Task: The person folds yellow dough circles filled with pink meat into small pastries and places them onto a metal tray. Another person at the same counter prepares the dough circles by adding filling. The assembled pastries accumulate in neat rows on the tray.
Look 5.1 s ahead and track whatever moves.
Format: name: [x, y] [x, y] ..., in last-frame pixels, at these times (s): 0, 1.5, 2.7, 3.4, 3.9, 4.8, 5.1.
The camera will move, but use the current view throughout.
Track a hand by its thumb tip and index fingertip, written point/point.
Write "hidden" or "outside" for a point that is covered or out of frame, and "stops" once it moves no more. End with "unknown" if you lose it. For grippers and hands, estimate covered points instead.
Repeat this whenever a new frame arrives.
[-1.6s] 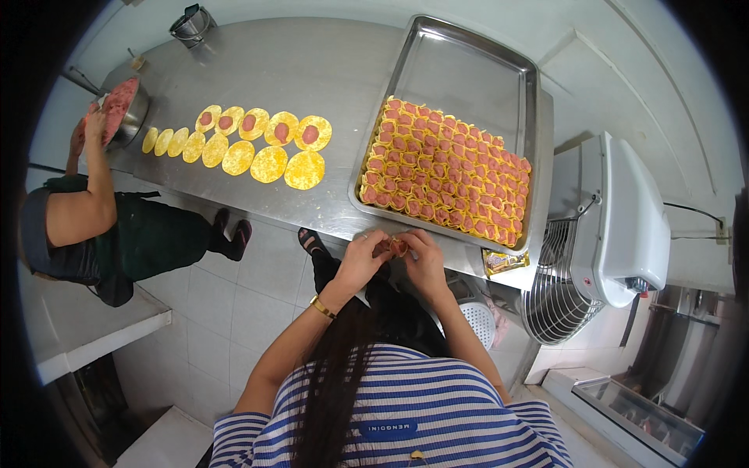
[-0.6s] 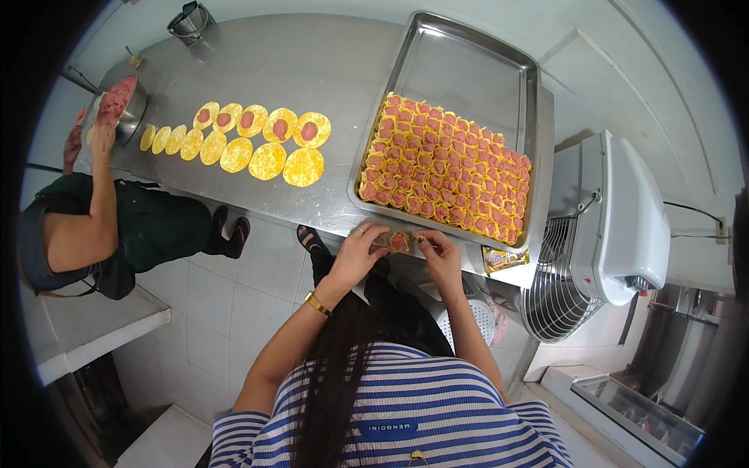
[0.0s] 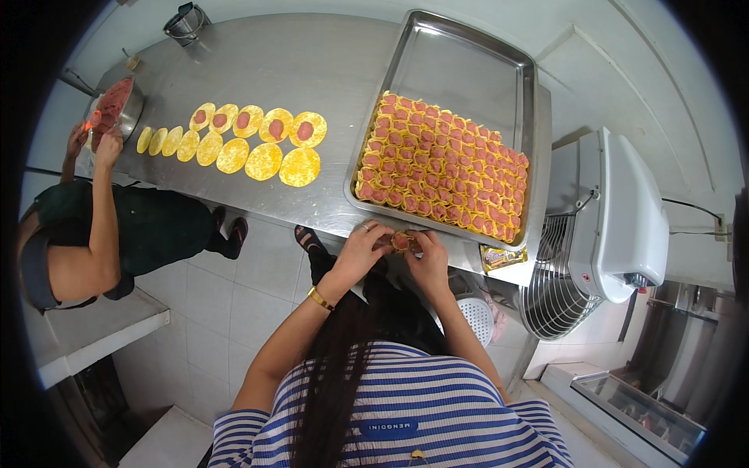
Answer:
yellow dumpling with pink meat filling: [401, 241] [389, 241] [505, 144] [504, 146] [519, 154] [501, 150] [494, 144]
yellow dough circle with pink meat filling: [202, 116] [202, 116] [202, 116] [202, 116] [202, 116] [188, 114] [216, 147]
left hand: [391, 247]/[391, 232] [379, 232]/[392, 229] [306, 272]/[313, 267] [293, 264]/[300, 261] [194, 142]/[194, 138] [174, 125]/[180, 122] [198, 157]/[208, 150]
right hand: [411, 252]/[410, 234] [393, 249]/[390, 230] [507, 143]/[500, 136] [506, 145]/[504, 145] [523, 149]/[516, 149] [505, 152]/[496, 144] [501, 145]/[492, 141]

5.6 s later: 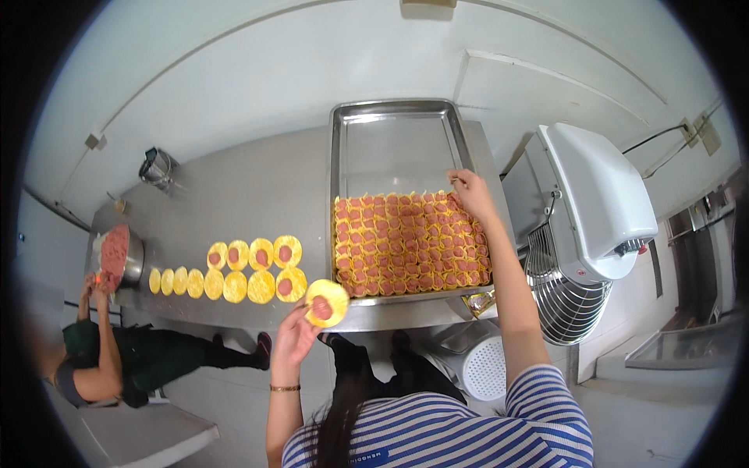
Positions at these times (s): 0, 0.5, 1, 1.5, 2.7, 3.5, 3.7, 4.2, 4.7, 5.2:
yellow dough circle with pink meat filling: [325, 304] [395, 315] stops
left hand: [303, 308]/[313, 294] [381, 315]/[387, 306] [388, 323]/[387, 312] [386, 327]/[381, 319] [394, 326]/[392, 317] [398, 326]/[392, 317] [398, 324]/[393, 315] [398, 325]/[394, 315] [399, 325]/[393, 314] [392, 329]/[390, 317]
right hand: [451, 186]/[446, 180] [412, 307]/[409, 304] [407, 319]/[403, 311] [409, 322]/[407, 311] [411, 319]/[404, 308] [414, 319]/[407, 307] [412, 323]/[405, 308] [413, 321]/[407, 307] [413, 321]/[406, 306] [410, 326]/[401, 307]

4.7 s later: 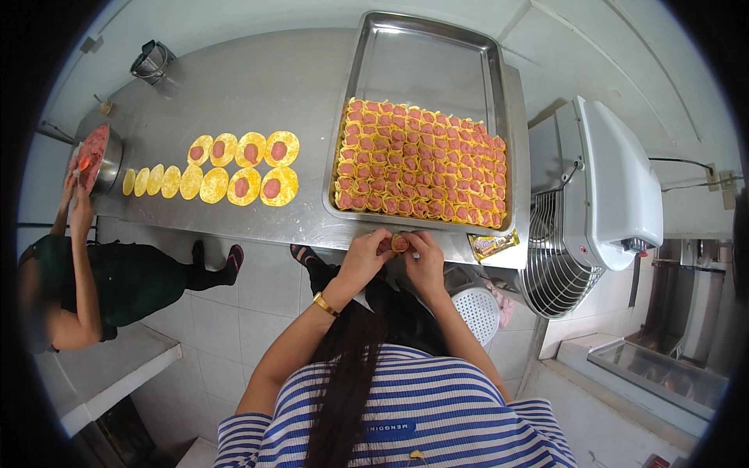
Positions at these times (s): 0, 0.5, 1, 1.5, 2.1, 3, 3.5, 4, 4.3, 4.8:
yellow dough circle with pink meat filling: [399, 243] [396, 244] [482, 149] [440, 121] [360, 198] [504, 175] [516, 174] [520, 136] [479, 122] [481, 135]
left hand: [392, 252]/[389, 239] [385, 255]/[384, 241] [309, 286]/[310, 277] [304, 239]/[323, 231] [366, 180]/[383, 178] [412, 175]/[432, 180] [336, 180]/[345, 179] [348, 209]/[352, 205] [341, 224]/[345, 216] [334, 226]/[339, 214]
right hand: [408, 251]/[405, 232] [405, 255]/[400, 233] [482, 162]/[483, 142] [446, 136]/[438, 115] [365, 209]/[360, 186] [503, 181]/[506, 170] [516, 178]/[519, 171] [522, 141]/[518, 130] [482, 120]/[475, 116] [482, 136]/[476, 132]

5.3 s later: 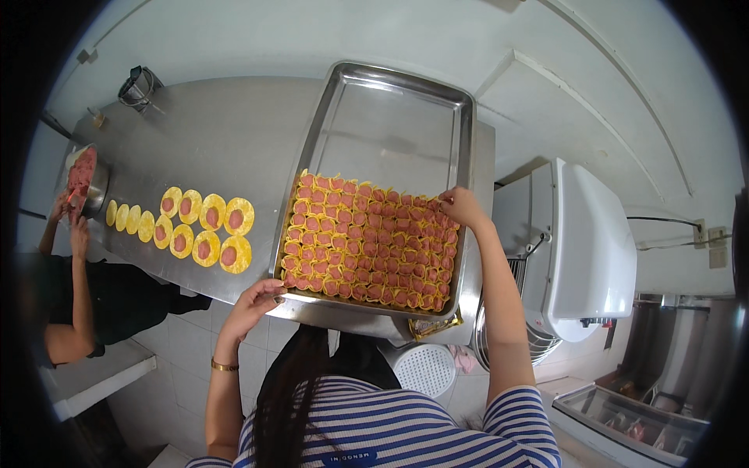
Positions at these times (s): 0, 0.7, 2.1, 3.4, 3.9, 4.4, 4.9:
left hand: [278, 302]/[282, 285] [271, 303]/[275, 288] [316, 174]/[329, 173] [334, 176]/[349, 178] [334, 178]/[344, 182] [345, 183]/[358, 188] [364, 188]/[376, 187]
right hand: [444, 204]/[440, 198] [445, 202]/[440, 199] [373, 176]/[359, 167] [371, 184]/[361, 177] [368, 191]/[355, 187] [378, 191]/[368, 189] [390, 186]/[384, 183]

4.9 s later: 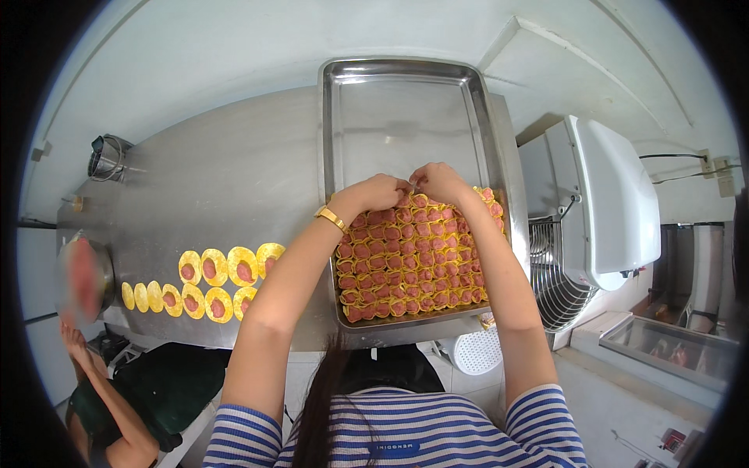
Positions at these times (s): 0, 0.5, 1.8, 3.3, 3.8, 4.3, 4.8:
left hand: [396, 194]/[406, 189] [389, 191]/[389, 187] [405, 188]/[406, 185] [419, 187]/[416, 183] [414, 189]/[415, 184] [418, 189]/[416, 185] [430, 187]/[431, 186]
right hand: [421, 184]/[412, 182] [419, 187]/[407, 184] [432, 186]/[418, 184] [443, 183]/[432, 177] [441, 190]/[424, 189] [439, 187]/[429, 185] [452, 186]/[443, 181]

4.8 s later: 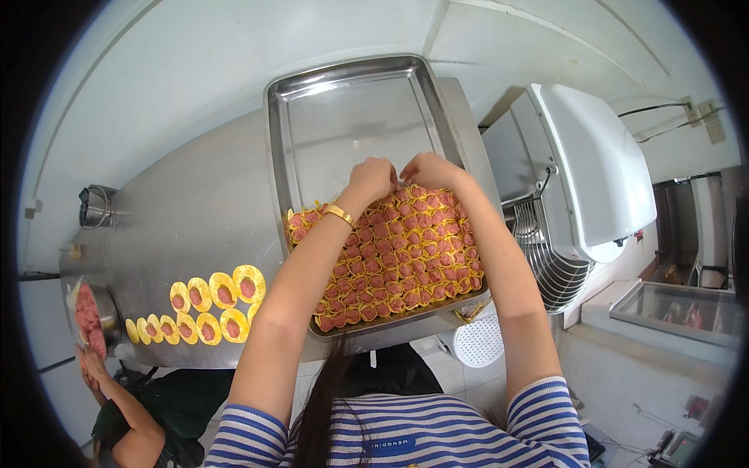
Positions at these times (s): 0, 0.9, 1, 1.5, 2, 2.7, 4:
left hand: [389, 185]/[390, 184] [402, 183]/[401, 181] [406, 184]/[404, 182] [405, 184]/[403, 180] [397, 182]/[398, 178] [415, 183]/[414, 179] [409, 181]/[406, 180]
right hand: [413, 180]/[404, 176] [428, 168]/[419, 164] [432, 170]/[421, 167] [423, 179]/[413, 176] [422, 181]/[409, 184] [436, 170]/[424, 165] [428, 179]/[422, 179]

